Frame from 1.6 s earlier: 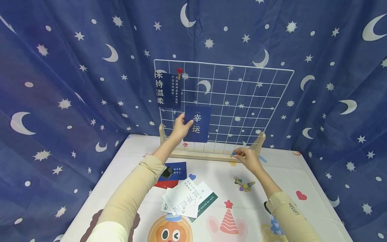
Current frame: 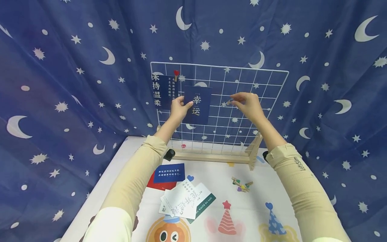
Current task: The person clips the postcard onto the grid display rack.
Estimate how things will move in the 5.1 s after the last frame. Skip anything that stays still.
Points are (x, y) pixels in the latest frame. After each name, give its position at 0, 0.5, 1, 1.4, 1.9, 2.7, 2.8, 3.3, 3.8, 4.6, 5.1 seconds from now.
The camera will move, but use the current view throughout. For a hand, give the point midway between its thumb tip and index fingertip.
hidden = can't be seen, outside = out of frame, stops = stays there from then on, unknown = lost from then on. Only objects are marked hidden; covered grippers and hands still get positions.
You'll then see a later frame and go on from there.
navy postcard with two large gold characters: (197, 106) (196, 101) (196, 99) (197, 97) stops
wooden clip with blue heart: (229, 102) (224, 87) (222, 78) (219, 77) (216, 75) (211, 79) stops
left hand: (188, 99) (189, 96) (190, 94) (192, 93) (191, 91) (191, 90) (191, 90) (190, 90) (187, 91) (185, 92) (188, 98)
right hand: (230, 100) (226, 83) (225, 76) (222, 74) (219, 71) (214, 75) (214, 75) (214, 75) (215, 74) (219, 76) (221, 82)

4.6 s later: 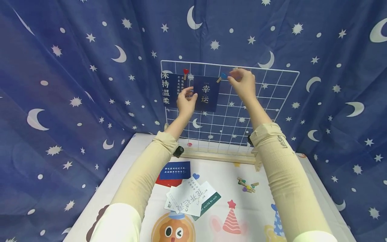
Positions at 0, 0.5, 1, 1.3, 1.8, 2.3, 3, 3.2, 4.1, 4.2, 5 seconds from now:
left hand: (195, 91) (197, 97) (199, 108) (195, 113) (186, 121) (182, 137) (174, 155) (172, 158) (165, 163) (165, 164) (167, 170)
right hand: (229, 75) (231, 81) (232, 91) (232, 98) (234, 113) (233, 141) (244, 167) (246, 173) (262, 191) (262, 191) (257, 186)

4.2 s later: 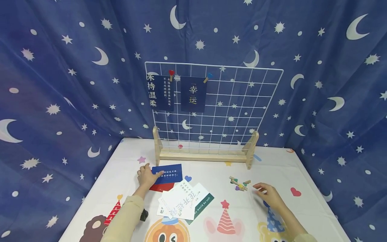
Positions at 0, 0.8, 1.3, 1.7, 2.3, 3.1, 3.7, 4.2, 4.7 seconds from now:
blue postcard with two lines of white text: (167, 174) (167, 176) (165, 176) (165, 175) (167, 177) (168, 176) (175, 175) (176, 174) (178, 174)
wooden clip with green heart: (246, 183) (246, 183) (247, 182) (247, 182) (246, 181) (246, 181) (246, 180) (245, 174) (245, 172)
left hand: (155, 168) (157, 174) (156, 173) (155, 171) (156, 175) (158, 174) (164, 174) (165, 173) (169, 173)
right hand: (253, 189) (248, 184) (249, 181) (248, 181) (246, 182) (244, 184) (244, 182) (243, 175) (243, 172)

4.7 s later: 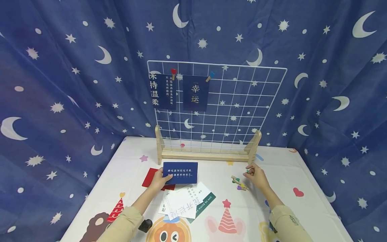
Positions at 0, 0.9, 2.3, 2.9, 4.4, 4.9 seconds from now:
blue postcard with two lines of white text: (180, 173) (189, 160) (208, 145) (214, 138) (226, 112) (231, 102)
wooden clip with green heart: (247, 172) (248, 167) (257, 163) (256, 160) (259, 122) (266, 102)
left hand: (171, 172) (180, 160) (197, 145) (202, 136) (214, 111) (215, 100)
right hand: (245, 172) (246, 166) (255, 161) (255, 157) (261, 119) (268, 97)

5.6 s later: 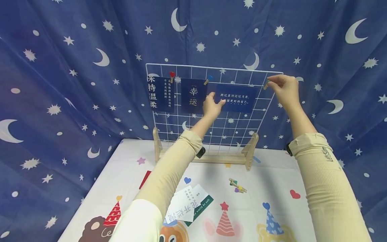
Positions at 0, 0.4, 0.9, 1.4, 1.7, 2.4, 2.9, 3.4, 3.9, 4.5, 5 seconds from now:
wooden clip with green heart: (266, 86) (263, 83) (258, 82) stops
right hand: (268, 80) (265, 77) (260, 76) (257, 78) (257, 78) (255, 78) (255, 78) (258, 75) (262, 76) (263, 78) (262, 83)

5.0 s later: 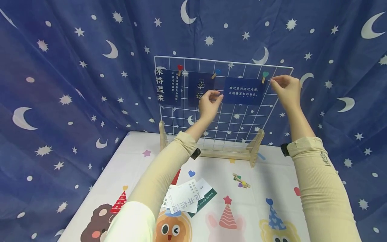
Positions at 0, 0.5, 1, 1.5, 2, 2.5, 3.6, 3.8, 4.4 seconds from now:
white postcard with blue calligraphy: (184, 195) (184, 195) (184, 195) (184, 195) (184, 195) (184, 195) (188, 194) (185, 193) (177, 178)
left hand: (220, 94) (211, 104) (200, 113) (192, 129) (188, 146) (185, 162) (180, 191) (179, 188) (171, 175)
right hand: (271, 79) (268, 92) (263, 105) (255, 123) (251, 139) (246, 153) (241, 170) stops

